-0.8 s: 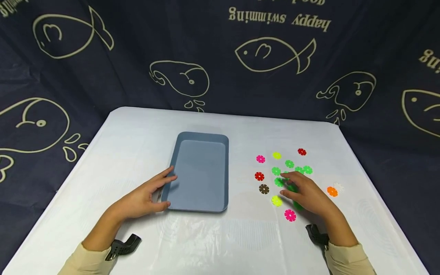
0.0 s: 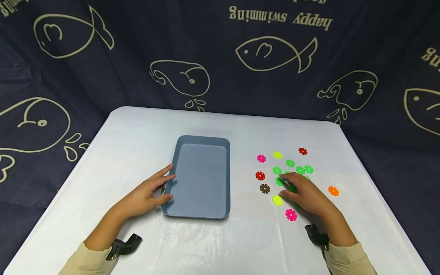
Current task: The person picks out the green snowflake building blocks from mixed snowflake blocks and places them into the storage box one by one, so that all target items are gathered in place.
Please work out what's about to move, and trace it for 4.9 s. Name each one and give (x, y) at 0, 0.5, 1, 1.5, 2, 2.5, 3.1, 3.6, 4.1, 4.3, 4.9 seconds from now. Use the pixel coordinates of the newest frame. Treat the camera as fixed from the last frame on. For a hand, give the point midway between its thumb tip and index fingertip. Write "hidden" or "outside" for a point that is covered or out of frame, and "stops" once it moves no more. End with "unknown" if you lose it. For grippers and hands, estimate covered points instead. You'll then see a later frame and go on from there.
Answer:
green snowflake block: (280, 181) (280, 181) (280, 184) (280, 185) (281, 186) (280, 185) (277, 173) (269, 163) (259, 157) (254, 154) (239, 145)
right hand: (282, 187) (282, 187) (282, 187) (282, 188) (282, 189) (282, 188) (279, 176) (270, 166) (259, 159) (255, 156) (239, 147)

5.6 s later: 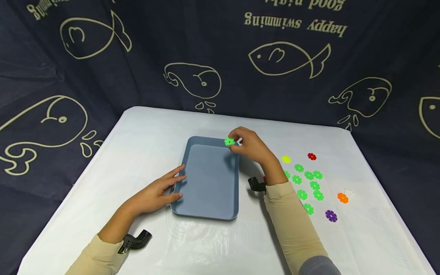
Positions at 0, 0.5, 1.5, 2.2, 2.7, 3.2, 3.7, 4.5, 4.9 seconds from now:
green snowflake block: (230, 141) (217, 139) (202, 145) (198, 151) stops
right hand: (229, 144) (216, 141) (200, 148) (197, 153) (196, 153) (196, 154) (197, 154) (198, 145) (203, 140)

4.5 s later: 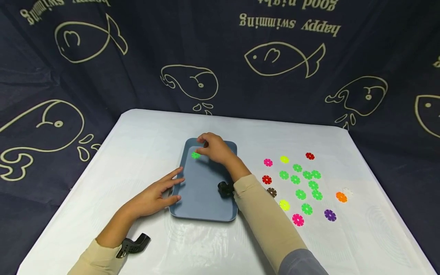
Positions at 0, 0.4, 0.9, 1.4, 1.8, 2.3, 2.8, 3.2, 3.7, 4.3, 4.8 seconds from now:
right hand: (196, 146) (200, 141) (219, 142) (249, 151) (269, 160) (284, 168) (285, 174) (284, 176) stops

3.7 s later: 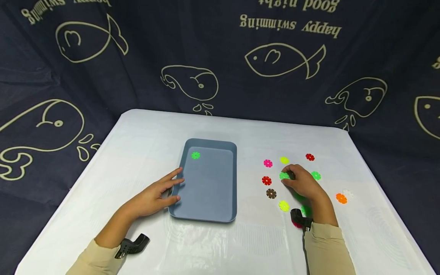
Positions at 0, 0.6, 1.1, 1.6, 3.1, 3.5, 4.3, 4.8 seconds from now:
green snowflake block: (284, 176) (284, 176) (284, 176) (284, 174) (277, 167) (274, 166) (266, 167) (259, 168)
right hand: (284, 178) (283, 178) (283, 178) (285, 176) (276, 169) (274, 168) (265, 169) (257, 170)

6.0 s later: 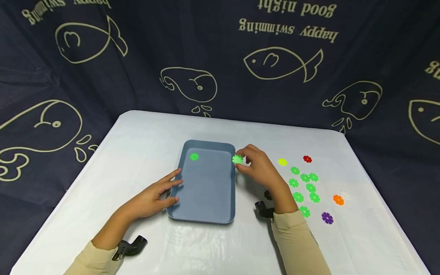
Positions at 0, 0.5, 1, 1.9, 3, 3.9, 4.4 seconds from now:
green snowflake block: (237, 160) (225, 157) (218, 155) (213, 152) (202, 155) (198, 155) (192, 150)
right hand: (236, 162) (224, 159) (216, 158) (211, 155) (200, 157) (195, 157) (190, 153)

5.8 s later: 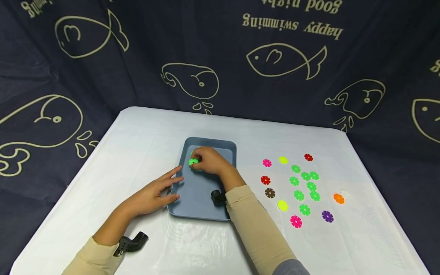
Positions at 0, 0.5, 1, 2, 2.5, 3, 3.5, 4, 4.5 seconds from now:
right hand: (191, 164) (192, 166) (192, 166) (191, 165) (192, 158) (193, 155) (202, 148) (213, 148) (227, 150)

